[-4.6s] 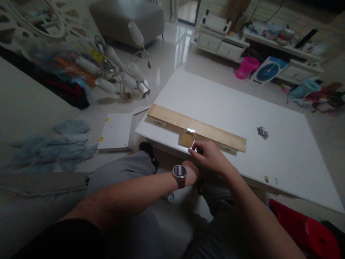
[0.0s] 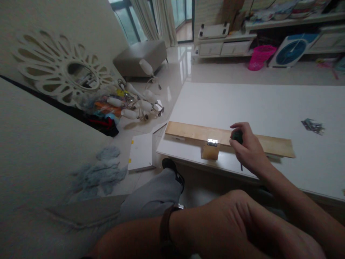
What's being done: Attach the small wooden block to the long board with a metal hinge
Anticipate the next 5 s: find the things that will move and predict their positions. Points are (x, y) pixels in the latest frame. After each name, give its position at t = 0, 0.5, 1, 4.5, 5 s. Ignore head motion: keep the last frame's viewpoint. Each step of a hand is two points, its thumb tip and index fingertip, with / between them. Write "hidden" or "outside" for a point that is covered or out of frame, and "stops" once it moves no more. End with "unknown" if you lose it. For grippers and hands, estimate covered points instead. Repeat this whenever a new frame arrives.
screwdriver with dark green handle: (237, 140) (240, 140) (245, 140) (258, 142) (257, 143)
right hand: (231, 140)/(231, 129) (234, 141)/(233, 129) (239, 141)/(238, 129) (249, 142)/(248, 131) (249, 142)/(247, 132)

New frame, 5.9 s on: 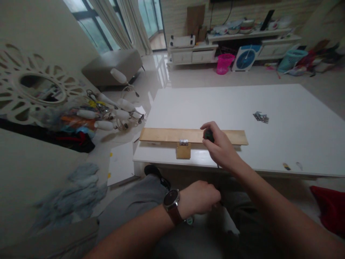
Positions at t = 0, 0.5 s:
screwdriver with dark green handle: (209, 139) (224, 137)
left hand: (216, 206)/(213, 208) (215, 198)/(215, 203)
right hand: (205, 140)/(202, 131) (220, 138)/(217, 128)

